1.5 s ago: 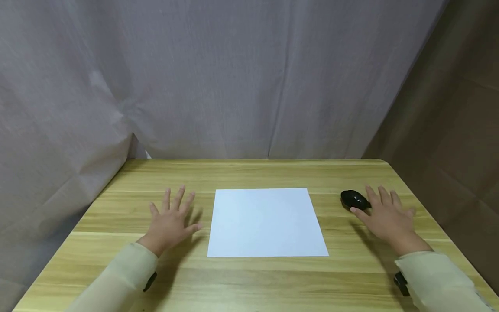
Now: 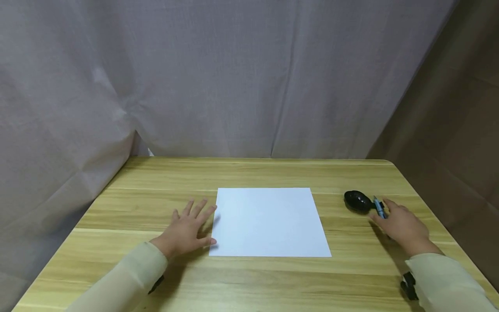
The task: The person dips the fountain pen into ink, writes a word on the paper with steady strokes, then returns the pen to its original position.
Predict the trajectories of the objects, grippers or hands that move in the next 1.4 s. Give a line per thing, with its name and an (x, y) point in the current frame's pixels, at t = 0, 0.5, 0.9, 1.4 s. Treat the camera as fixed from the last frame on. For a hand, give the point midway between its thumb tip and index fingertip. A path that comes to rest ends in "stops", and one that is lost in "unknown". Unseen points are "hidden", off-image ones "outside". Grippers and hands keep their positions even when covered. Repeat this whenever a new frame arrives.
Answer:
left hand: (225, 222) (229, 228) (231, 230) unknown
right hand: (384, 205) (386, 209) (388, 213) (389, 218)

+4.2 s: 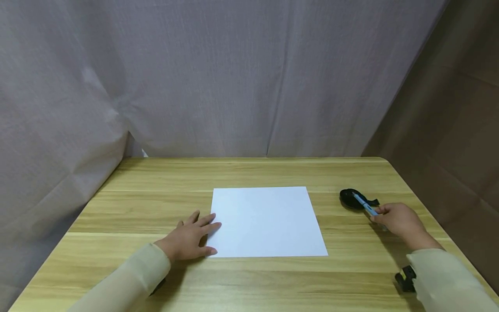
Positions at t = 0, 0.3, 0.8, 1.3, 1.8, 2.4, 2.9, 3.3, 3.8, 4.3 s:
light blue pen: (370, 211) (371, 209) (372, 208) (372, 207) (372, 204) (371, 199) (368, 196) (365, 194) stops
right hand: (381, 215) (381, 213) (381, 210) (380, 208) (380, 204) (378, 197) (373, 194) (370, 190) (367, 189) (364, 191)

